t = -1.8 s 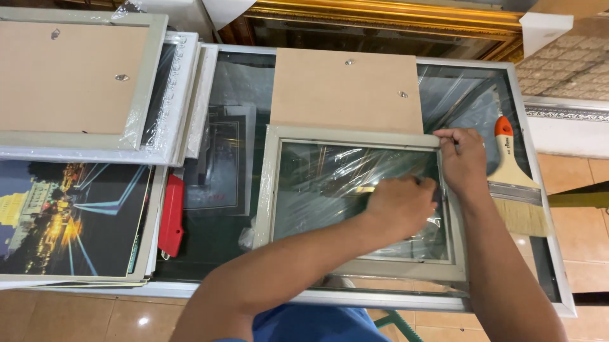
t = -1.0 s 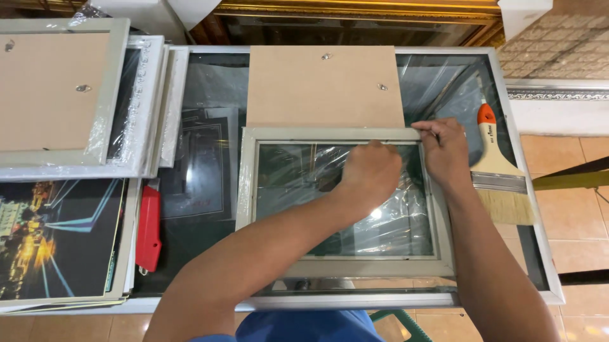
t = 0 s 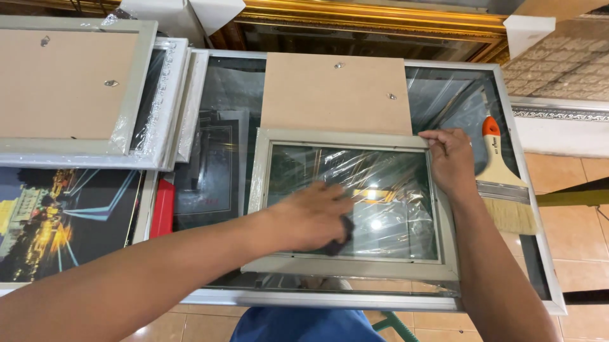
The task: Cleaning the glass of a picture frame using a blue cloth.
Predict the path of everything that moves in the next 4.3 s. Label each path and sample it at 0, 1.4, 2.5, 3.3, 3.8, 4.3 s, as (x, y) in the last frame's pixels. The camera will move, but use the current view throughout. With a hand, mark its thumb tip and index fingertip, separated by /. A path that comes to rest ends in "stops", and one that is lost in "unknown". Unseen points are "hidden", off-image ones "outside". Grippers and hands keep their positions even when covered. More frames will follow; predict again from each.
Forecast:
dark blue cloth: (338, 235) (344, 209) (407, 189) (358, 185) (423, 164) (327, 167)
left hand: (343, 229)/(335, 235) (346, 209)/(338, 211) (410, 188)/(397, 191) (358, 175)/(353, 187) (407, 159)/(427, 151) (316, 175)/(312, 172)

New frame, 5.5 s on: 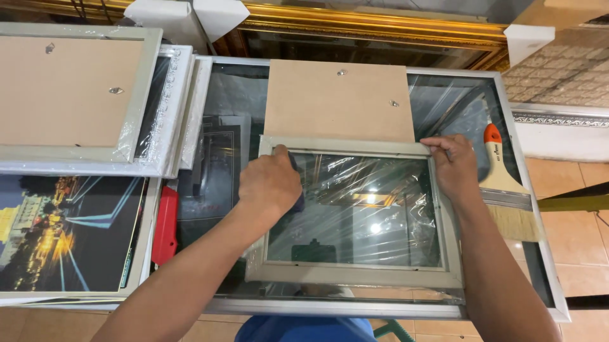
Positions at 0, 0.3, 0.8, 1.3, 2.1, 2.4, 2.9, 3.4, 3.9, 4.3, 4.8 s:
dark blue cloth: (295, 188) (366, 201) (368, 212) (351, 201) (419, 198) (395, 228) (403, 177) (435, 190) (290, 167) (286, 248) (385, 239)
left hand: (280, 169)/(278, 159) (359, 174)/(350, 161) (372, 182)/(365, 175) (351, 174)/(334, 170) (432, 159)/(428, 168) (422, 211)/(417, 209) (410, 172)/(410, 150) (276, 137)/(274, 128) (272, 140)/(272, 139) stops
right hand: (434, 149)/(422, 141) (433, 148)/(420, 141) (434, 149)/(421, 142) (433, 149)/(420, 142) (435, 148)/(420, 137) (433, 149)/(419, 141) (451, 152)/(432, 131) (430, 187)/(434, 167) (294, 178)/(295, 163) (300, 263)/(282, 252) (395, 259)/(383, 249)

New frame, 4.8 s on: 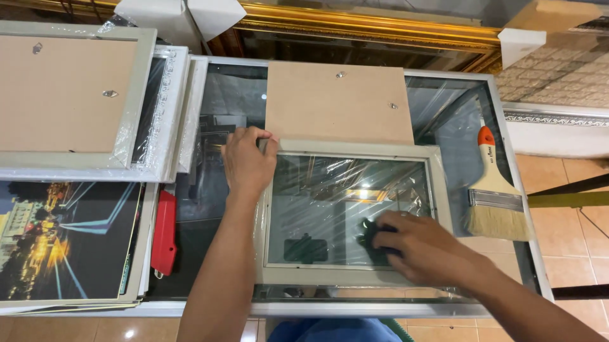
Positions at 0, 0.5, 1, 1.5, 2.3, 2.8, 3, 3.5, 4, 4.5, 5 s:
dark blue cloth: (383, 239) (313, 221) (297, 194) (395, 183) (288, 201) (365, 168) (425, 166) (395, 242) (354, 200) (291, 168) (399, 179)
right hand: (394, 259)/(381, 249) (317, 244)/(307, 221) (292, 210)/(297, 190) (392, 190)/(400, 178) (293, 215)/(290, 198) (373, 174)/(369, 161) (426, 171)/(422, 160) (402, 256)/(390, 242) (357, 213)/(356, 195) (281, 188)/(286, 171) (396, 190)/(404, 175)

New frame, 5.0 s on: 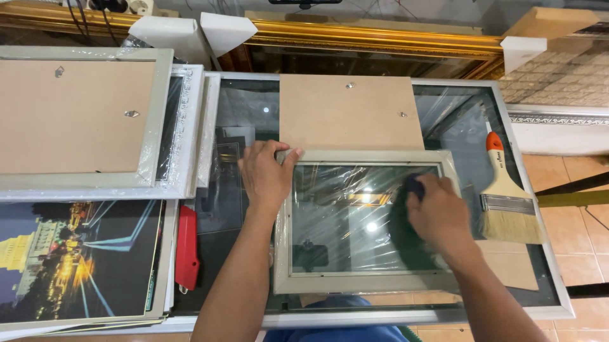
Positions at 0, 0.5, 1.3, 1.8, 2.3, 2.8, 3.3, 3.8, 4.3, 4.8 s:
dark blue cloth: (415, 187) (350, 174) (393, 182) (300, 168) (444, 247) (309, 210) (363, 191) (436, 179) (298, 162) (310, 203)
left hand: (299, 152)/(286, 152) (294, 148)/(286, 152) stops
right hand: (413, 198)/(419, 182) (354, 184)/(356, 171) (394, 190)/(399, 177) (302, 177)/(300, 163) (443, 263)/(430, 246) (309, 226)/(305, 211) (358, 201)/(365, 186) (432, 186)/(442, 178) (298, 174)/(296, 163) (311, 213)/(311, 203)

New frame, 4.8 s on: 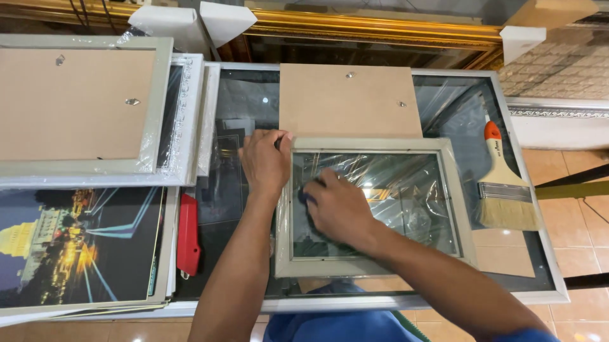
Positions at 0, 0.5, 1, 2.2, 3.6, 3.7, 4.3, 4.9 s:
dark blue cloth: (310, 193) (402, 162) (424, 249) (391, 174) (302, 180) (348, 171) (310, 181) (355, 173)
right hand: (311, 203)/(311, 194) (402, 167)/(403, 161) (424, 261)/(418, 246) (386, 193)/(385, 167) (296, 199)/(294, 177) (346, 189)/(348, 167) (301, 200)/(303, 176) (347, 191)/(348, 170)

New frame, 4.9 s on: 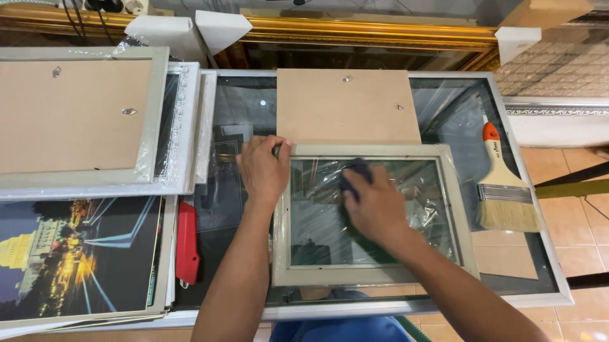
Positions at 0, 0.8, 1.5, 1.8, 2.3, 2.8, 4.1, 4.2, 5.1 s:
dark blue cloth: (355, 177) (434, 251) (371, 235) (424, 231) (385, 213) (300, 206) (334, 184) (301, 182) (298, 162)
right hand: (348, 195)/(347, 174) (448, 259)/(426, 253) (383, 251)/(373, 245) (429, 242)/(419, 237) (394, 227)/(387, 225) (306, 214)/(300, 211) (340, 193)/(331, 179) (306, 191)/(297, 175) (299, 175)/(297, 163)

